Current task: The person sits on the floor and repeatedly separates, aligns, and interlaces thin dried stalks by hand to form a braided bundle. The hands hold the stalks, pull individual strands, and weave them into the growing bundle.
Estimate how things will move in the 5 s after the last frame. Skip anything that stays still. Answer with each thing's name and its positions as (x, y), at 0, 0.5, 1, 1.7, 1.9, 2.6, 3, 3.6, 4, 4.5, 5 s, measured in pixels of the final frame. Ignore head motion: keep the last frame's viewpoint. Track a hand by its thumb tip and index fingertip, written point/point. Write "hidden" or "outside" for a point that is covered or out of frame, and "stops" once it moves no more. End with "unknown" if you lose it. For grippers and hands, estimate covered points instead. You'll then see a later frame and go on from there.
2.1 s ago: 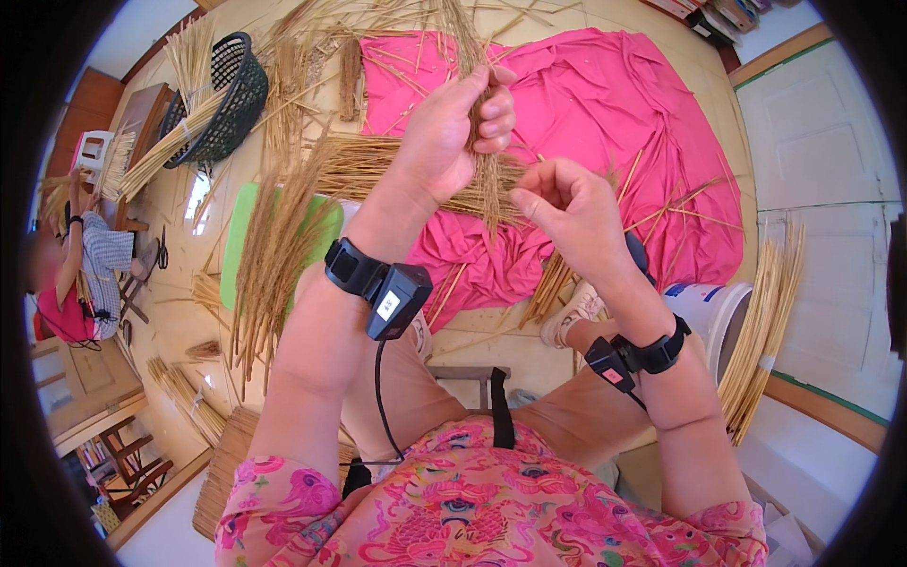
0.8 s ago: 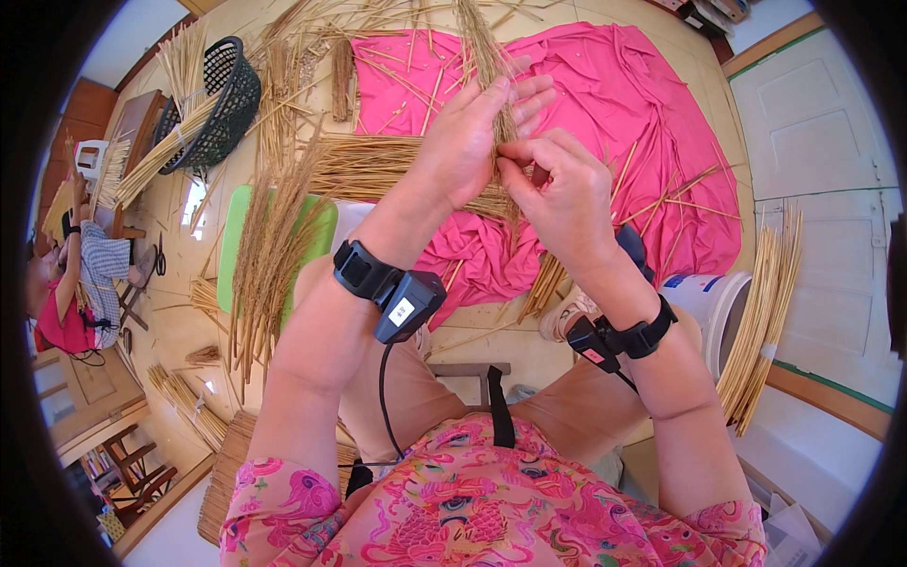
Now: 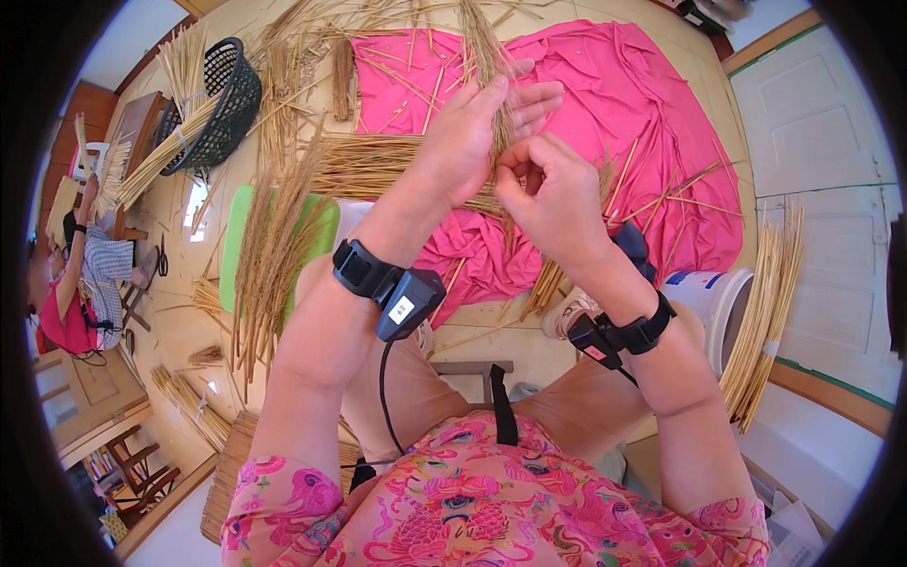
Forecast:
small bundle of dried grass stalks: (496, 88) (506, 89) (498, 88) (493, 91) (499, 86) (488, 86) (499, 88) (463, 77) (493, 84) (496, 87) (482, 76)
left hand: (502, 73)/(531, 69) (511, 82)/(538, 72) (506, 82)/(537, 78) (492, 62)/(532, 74) (522, 94)/(526, 135) (518, 96)/(515, 136) (531, 113)/(516, 154) (483, 77)/(499, 97) (520, 109)/(501, 146) (515, 124)/(511, 142) (511, 92)/(507, 125)
right hand: (507, 170)/(512, 163) (507, 168)/(508, 165) (517, 172)/(523, 171) (519, 160)/(509, 159) (527, 149)/(517, 152) (551, 138)/(546, 143) (541, 152)/(540, 160) (543, 155)/(526, 162) (533, 156)/(538, 168) (539, 177)/(553, 189) (551, 151)/(562, 150)

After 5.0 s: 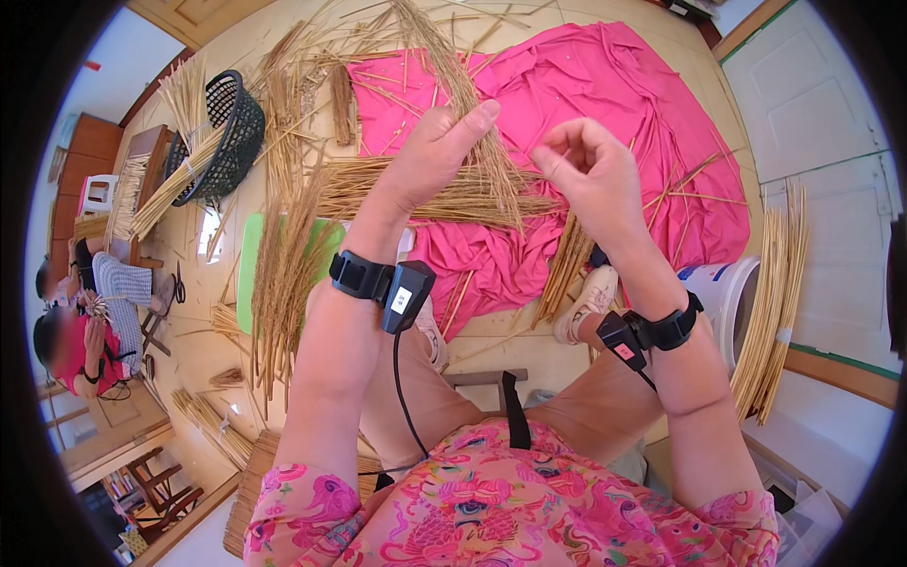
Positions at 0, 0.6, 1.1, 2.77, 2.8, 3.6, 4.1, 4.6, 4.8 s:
small bundle of dried grass stalks: (462, 96) (479, 103) (484, 106) (543, 112) (545, 111) (563, 101) (558, 103) (551, 107) (546, 106)
left hand: (490, 109)/(491, 140) (510, 121)/(478, 165) (513, 121)/(479, 162) (543, 175)/(524, 185) (542, 175)/(525, 184) (522, 168)/(526, 158) stops
right hand: (535, 160)/(546, 158) (520, 174)/(525, 163) (519, 172)/(522, 162) (544, 121)/(533, 129) (547, 119)/(538, 127) (561, 107)/(552, 117) (548, 113)/(547, 121) (539, 124)/(544, 119) (533, 127)/(543, 120)

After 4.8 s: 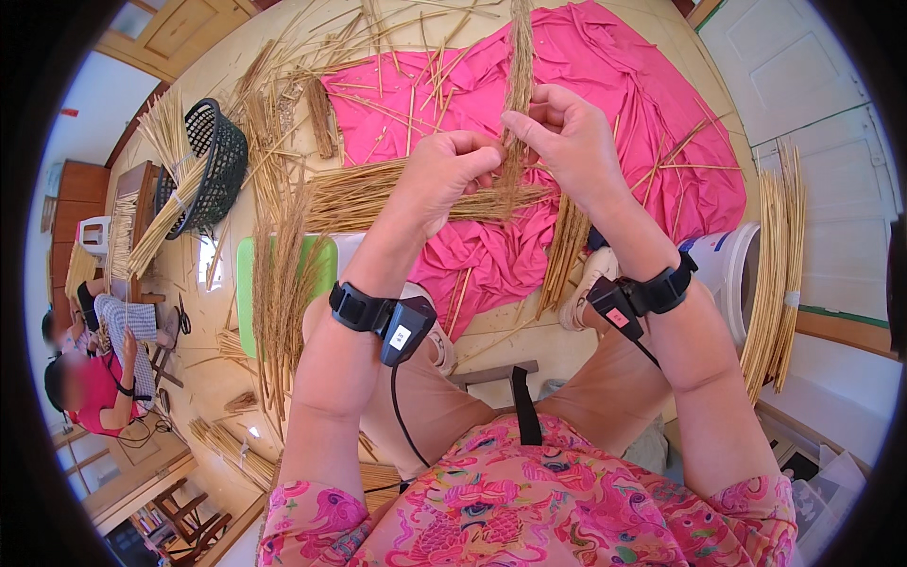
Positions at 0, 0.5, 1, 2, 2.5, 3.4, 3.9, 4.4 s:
small bundle of dried grass stalks: (519, 94) (521, 92) (517, 95) (566, 78) (537, 87) (531, 94) (569, 71) (547, 80)
left hand: (500, 153)/(505, 156) (502, 156)/(506, 157) (502, 152)/(505, 154) (477, 121)/(479, 116) (507, 150)/(502, 139) (499, 145)/(486, 156) (490, 168)/(479, 170) (487, 113)/(492, 122)
right hand: (508, 117)/(518, 108) (510, 114)/(516, 111) (509, 122)/(513, 113) (553, 79)/(554, 76) (525, 93)/(531, 93) (512, 106)/(517, 109) (576, 57)/(573, 53) (538, 91)/(534, 87)

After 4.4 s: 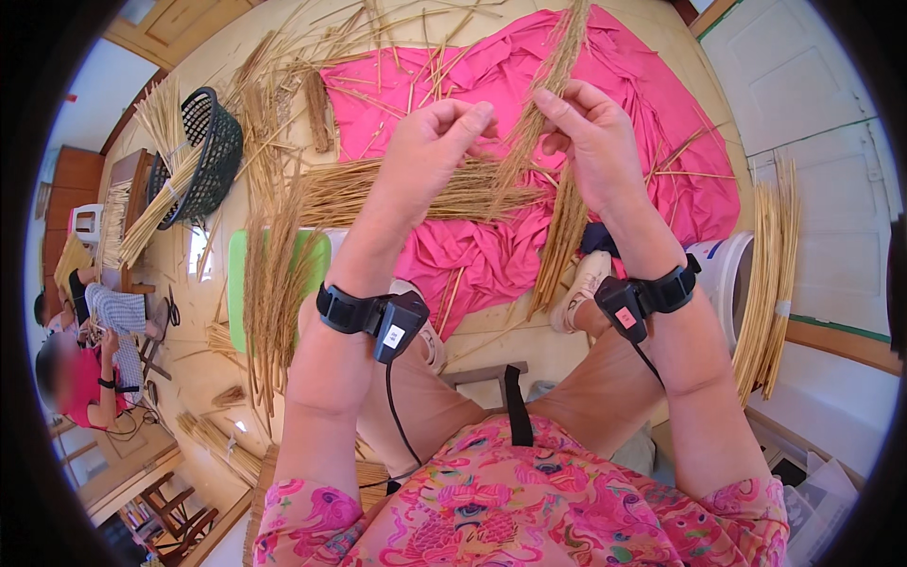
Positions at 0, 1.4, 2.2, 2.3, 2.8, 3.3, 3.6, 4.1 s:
small bundle of dried grass stalks: (553, 82) (533, 90) (522, 88) (531, 84) (532, 89) (540, 84) (535, 85) (581, 78)
left hand: (491, 113)/(495, 122) (493, 152)/(492, 143) (499, 154)/(496, 158) (498, 152)/(501, 153) (501, 143)/(503, 150) (498, 147)/(501, 153) (496, 154)/(494, 161) (494, 176)/(484, 186)
right hand: (543, 93)/(539, 89) (525, 104)/(521, 106) (510, 107)/(516, 111) (521, 101)/(523, 102) (523, 104)/(522, 100) (531, 96)/(531, 92) (525, 100)/(526, 97) (579, 68)/(576, 70)

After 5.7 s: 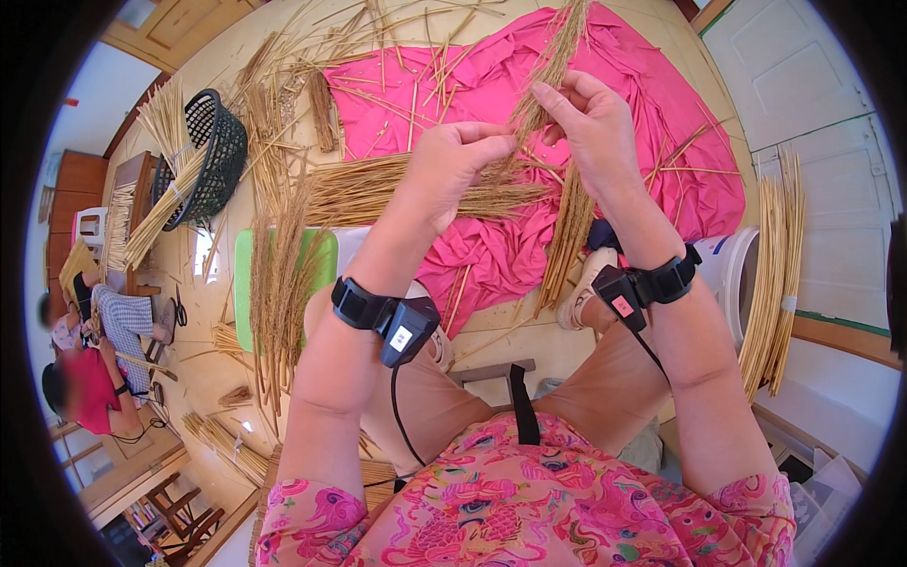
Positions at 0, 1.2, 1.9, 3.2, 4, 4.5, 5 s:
small bundle of dried grass stalks: (544, 84) (591, 73) (481, 121) (448, 111) (413, 111) (427, 116) (441, 109)
left hand: (513, 135)/(513, 134) (491, 148)/(488, 159) (479, 78)/(511, 90) (450, 80)/(489, 89) (396, 64)/(422, 67) (416, 67)/(463, 65) (469, 117)/(479, 120)
right hand: (538, 87)/(534, 82) (605, 52)/(596, 49) (484, 144)/(480, 145) (479, 183)/(486, 197) (485, 196)/(474, 189) (481, 174)/(475, 175) (500, 151)/(496, 152)

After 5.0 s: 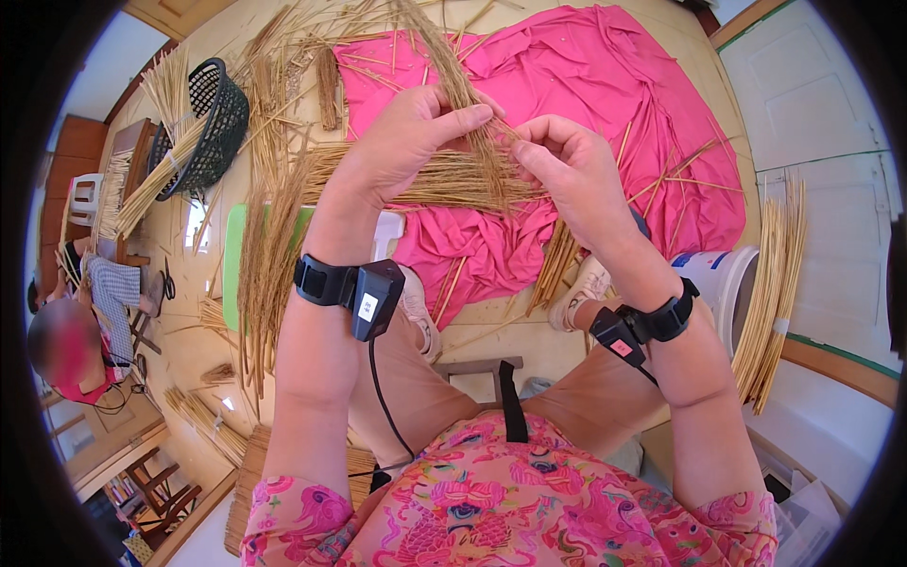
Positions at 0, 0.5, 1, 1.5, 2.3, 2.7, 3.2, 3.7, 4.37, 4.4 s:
small bundle of dried grass stalks: (459, 94) (460, 92) (473, 96) (451, 82) (398, 63) (458, 75) (470, 85) (424, 72) (455, 78) (455, 78)
left hand: (488, 105)/(497, 109) (492, 108)/(498, 117) (490, 113)/(496, 119) (476, 94)/(483, 104) (427, 69)/(437, 72) (485, 98)/(490, 106) (495, 107)/(497, 117) (447, 76)/(457, 81) (489, 94)/(494, 102) (489, 95)/(494, 102)
right hand: (517, 144)/(512, 145) (530, 137)/(512, 139) (517, 161)/(518, 174) (529, 137)/(516, 150) (499, 189)/(502, 195) (510, 143)/(504, 135) (509, 148)/(511, 162) (505, 149)/(502, 146) (514, 130)/(509, 129) (514, 129)/(511, 131)

